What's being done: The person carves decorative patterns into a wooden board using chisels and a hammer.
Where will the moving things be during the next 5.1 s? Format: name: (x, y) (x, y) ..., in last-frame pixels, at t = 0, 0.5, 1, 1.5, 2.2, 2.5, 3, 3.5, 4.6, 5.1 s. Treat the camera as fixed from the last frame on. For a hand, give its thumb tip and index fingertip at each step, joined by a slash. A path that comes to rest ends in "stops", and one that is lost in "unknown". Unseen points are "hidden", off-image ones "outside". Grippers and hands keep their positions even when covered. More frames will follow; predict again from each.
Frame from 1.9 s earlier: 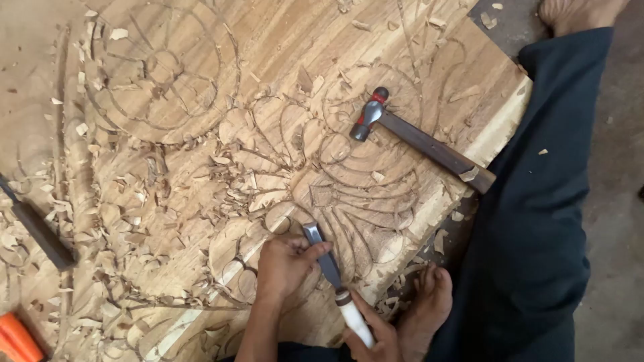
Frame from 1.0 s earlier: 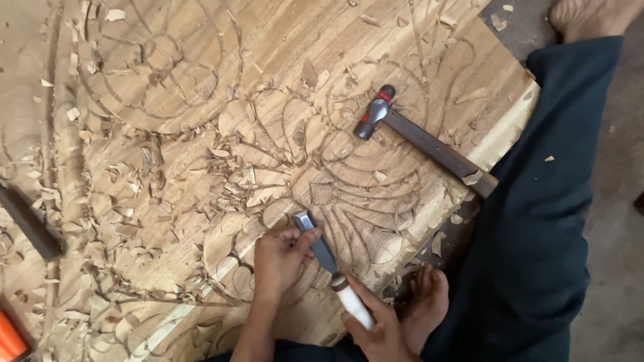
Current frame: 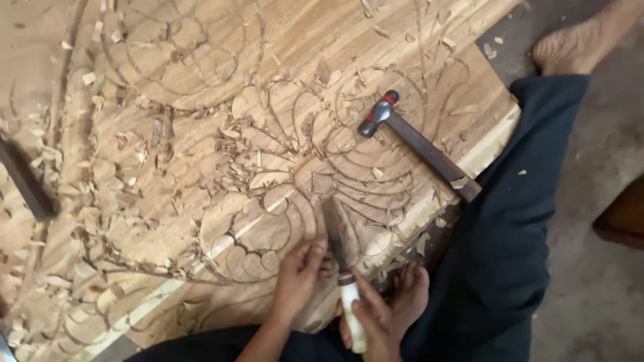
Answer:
wide chisel with white handle: (345, 274) (343, 277) (348, 272) (350, 269) (296, 275) (361, 224) (190, 211) (206, 193) stops
narrow chisel with orange handle: outside outside outside outside outside outside outside outside (289, 186) (311, 222)
ball-peen hammer with red-marked head: (417, 143) (417, 143) (417, 143) (417, 143) (417, 143) (417, 143) (417, 143) (417, 143) (409, 170) (383, 299)
left hand: (319, 245)/(328, 240) (322, 246)/(340, 261) (326, 244)/(342, 255) (327, 240)/(344, 251) (264, 253)/(289, 256) (335, 261)/(335, 241) (199, 240)/(167, 220) (15, 258)/outside (312, 178)/(303, 184) (334, 199)/(323, 214)
right hand: (355, 303)/(352, 272) (356, 301)/(350, 270) (365, 298)/(358, 266) (366, 291)/(354, 261) (311, 312)/(303, 270) (349, 267)/(358, 238) (355, 227)/(359, 201) (377, 216)/(379, 204) (397, 197)/(407, 165) (413, 261)/(423, 243)

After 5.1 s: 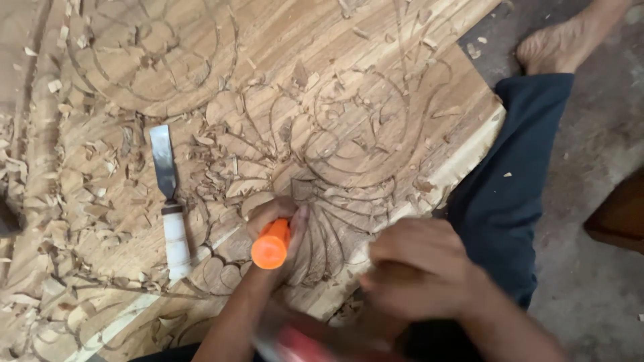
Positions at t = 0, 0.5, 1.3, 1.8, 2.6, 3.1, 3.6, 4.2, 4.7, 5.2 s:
narrow chisel with orange handle: (281, 229) (268, 252) (264, 185) (271, 177) (197, 162) (237, 184) (253, 196) (292, 206) (233, 188) (223, 180)
ball-peen hammer with red-marked head: (347, 317) (346, 251) (398, 214) (410, 216) (381, 199) (404, 198) (400, 201) (452, 322) (392, 202) (426, 156)
left hand: (305, 205)/(293, 220) (282, 224)/(274, 222) (294, 180)/(279, 192) (309, 170)/(296, 176) (235, 142)/(232, 150) (274, 174)/(263, 175) (283, 187)/(277, 191) (315, 190)/(307, 199) (236, 162)/(238, 171) (252, 156)/(243, 165)
right hand: (377, 278)/(386, 260) (367, 242)/(345, 228) (384, 236)/(401, 190) (390, 235)/(401, 198) (369, 220)/(384, 172) (385, 213)/(400, 172) (384, 218)/(399, 175) (393, 285)/(396, 263) (380, 220)/(387, 171) (352, 214)/(334, 194)

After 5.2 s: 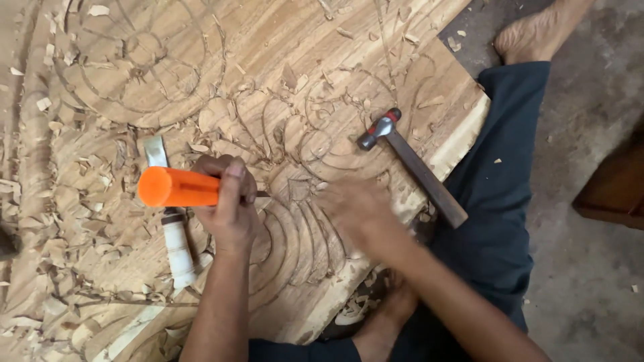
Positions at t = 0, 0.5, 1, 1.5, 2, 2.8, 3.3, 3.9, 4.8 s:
narrow chisel with orange handle: (211, 191) (347, 247) (336, 252) (336, 247) (337, 246) (333, 243) (330, 234) (334, 245) (327, 232)
left hand: (235, 167)/(226, 177) (341, 241)/(353, 232) (319, 240)/(318, 246) (321, 230)/(322, 243) (321, 228)/(321, 245) (318, 222)/(321, 236) (294, 216)/(304, 211) (310, 223)/(315, 236) (306, 212)/(312, 222)
right hand: (338, 217)/(318, 198) (359, 259)/(340, 241) (346, 277)/(346, 244) (353, 272)/(349, 242) (352, 268)/(346, 243) (347, 263)/(341, 235) (345, 257)/(341, 227) (355, 270)/(348, 240) (343, 255)/(337, 228)

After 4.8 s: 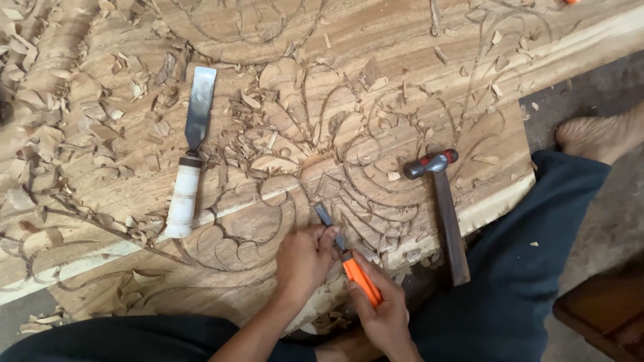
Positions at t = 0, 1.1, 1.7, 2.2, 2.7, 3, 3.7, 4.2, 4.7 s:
narrow chisel with orange handle: (347, 257) (342, 268) (333, 270) (333, 265) (333, 258) (336, 251) (338, 260) (342, 243) (341, 263)
left hand: (335, 230)/(335, 241) (335, 252)/(330, 258) (326, 251)/(322, 258) (328, 245)/(320, 258) (326, 239)/(322, 249) (329, 230)/(325, 240) (329, 240)/(329, 252) (330, 230)/(336, 244) (333, 240)/(324, 249)
right hand: (353, 286)/(357, 256) (345, 302)/(352, 266) (335, 301)/(344, 268) (334, 295)/(343, 261) (335, 288)/(342, 257) (339, 279)/(346, 247) (342, 292)/(347, 257) (363, 271)/(354, 246) (345, 297)/(351, 263)

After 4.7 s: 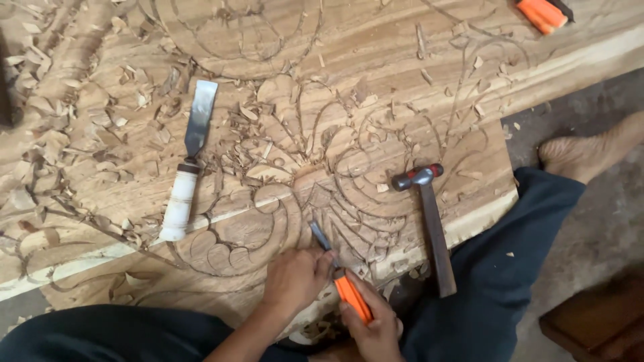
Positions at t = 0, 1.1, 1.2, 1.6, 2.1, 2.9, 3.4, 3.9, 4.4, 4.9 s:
narrow chisel with orange handle: (339, 274) (337, 258) (338, 260) (344, 240) (345, 278) (334, 267) (343, 239) (353, 280) (308, 279) (310, 275)
left hand: (331, 250)/(323, 259) (326, 239)/(329, 247) (329, 236)/(327, 251) (330, 226)/(331, 245) (334, 260)/(329, 268) (321, 246)/(327, 251) (326, 226)/(327, 243) (329, 266)/(320, 265) (313, 257)/(302, 260) (312, 248)/(302, 258)
right hand: (342, 307)/(348, 273) (341, 286)/(345, 256) (344, 290)/(346, 257) (362, 264)/(352, 233) (349, 307)/(353, 275) (337, 295)/(342, 265) (366, 260)/(358, 228) (354, 311)/(354, 274) (317, 301)/(314, 273) (320, 296)/(314, 269)

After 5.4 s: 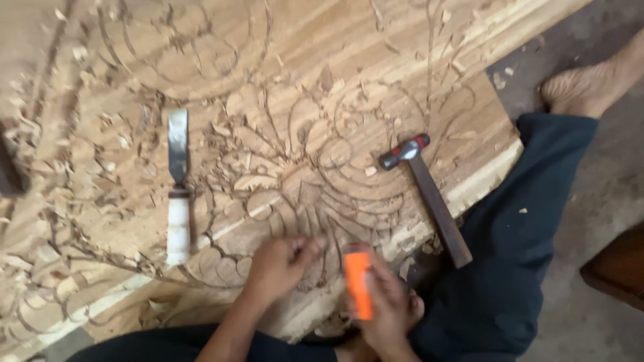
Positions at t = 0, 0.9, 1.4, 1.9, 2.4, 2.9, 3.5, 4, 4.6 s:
narrow chisel with orange handle: (355, 257) (350, 274) (277, 229) (296, 241) (286, 234) (324, 283) (304, 278) (300, 276) (286, 271)
left hand: (318, 242)/(313, 252) (341, 276)/(365, 262) (301, 235)/(291, 230) (322, 235)/(313, 236) (321, 243)/(308, 242) (319, 297)/(337, 280) (309, 244)/(294, 254) (304, 241)/(293, 254) (298, 237)/(287, 242)
right hand: (368, 273)/(360, 247) (376, 294)/(351, 253) (362, 287)/(338, 261) (356, 293)/(334, 270) (192, 359)/(190, 303) (346, 318)/(331, 274) (322, 298)/(306, 271) (318, 292)/(300, 273) (295, 286)/(283, 264)

